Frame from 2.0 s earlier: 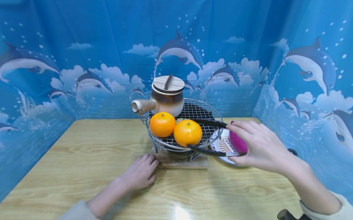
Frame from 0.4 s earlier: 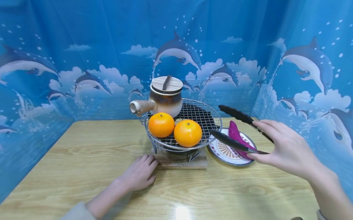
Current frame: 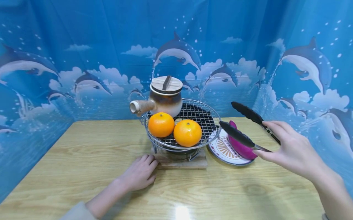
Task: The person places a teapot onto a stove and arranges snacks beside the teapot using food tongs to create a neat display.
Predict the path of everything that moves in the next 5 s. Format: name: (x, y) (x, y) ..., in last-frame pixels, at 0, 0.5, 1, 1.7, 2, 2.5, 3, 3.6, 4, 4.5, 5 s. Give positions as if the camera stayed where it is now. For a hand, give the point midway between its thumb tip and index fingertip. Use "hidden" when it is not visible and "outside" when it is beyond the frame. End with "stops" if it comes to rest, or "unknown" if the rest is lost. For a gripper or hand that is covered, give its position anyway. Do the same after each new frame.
black and steel food tongs: (258, 147) (260, 146) (261, 146) (259, 153) (259, 155) (259, 159) (258, 162) stops
right hand: (259, 138) (263, 136) (264, 137) (262, 145) (262, 149) (262, 153) (261, 157) stops

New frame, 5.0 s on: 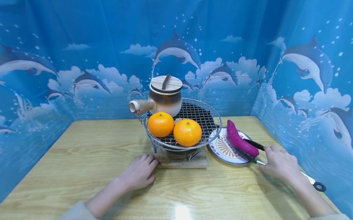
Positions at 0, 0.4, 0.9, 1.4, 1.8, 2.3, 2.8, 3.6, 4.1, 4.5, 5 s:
black and steel food tongs: (259, 162) (259, 161) (257, 161) (256, 158) (256, 156) (255, 152) (259, 148) (264, 139) (261, 136) (258, 133) (251, 131)
purple sweet potato: (239, 142) (238, 141) (237, 139) (236, 136) (235, 133) (232, 129) (233, 123) (236, 114) (232, 111) (228, 108) (220, 108)
right hand: (263, 159) (262, 157) (261, 156) (259, 153) (260, 150) (258, 147) (260, 141) (266, 133) (263, 130) (260, 126) (253, 125)

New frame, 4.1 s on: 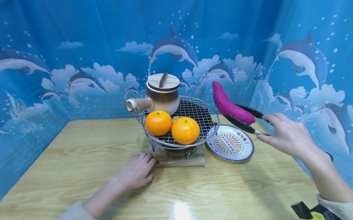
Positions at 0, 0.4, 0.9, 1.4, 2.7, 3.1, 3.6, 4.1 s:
black and steel food tongs: (258, 133) (255, 130) (249, 128) (240, 128) (227, 129) stops
purple sweet potato: (229, 108) (225, 105) (218, 105) (210, 106) (198, 111) stops
right hand: (260, 127) (257, 123) (250, 122) (241, 123) (228, 125) stops

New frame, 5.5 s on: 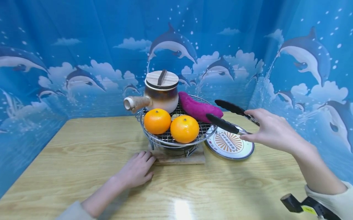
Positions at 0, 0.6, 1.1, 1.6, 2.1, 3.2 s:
black and steel food tongs: (243, 132) (262, 131) (262, 130) (261, 132) (259, 135) hidden
right hand: (242, 124) (261, 122) (265, 123) (266, 128) (265, 132) unknown

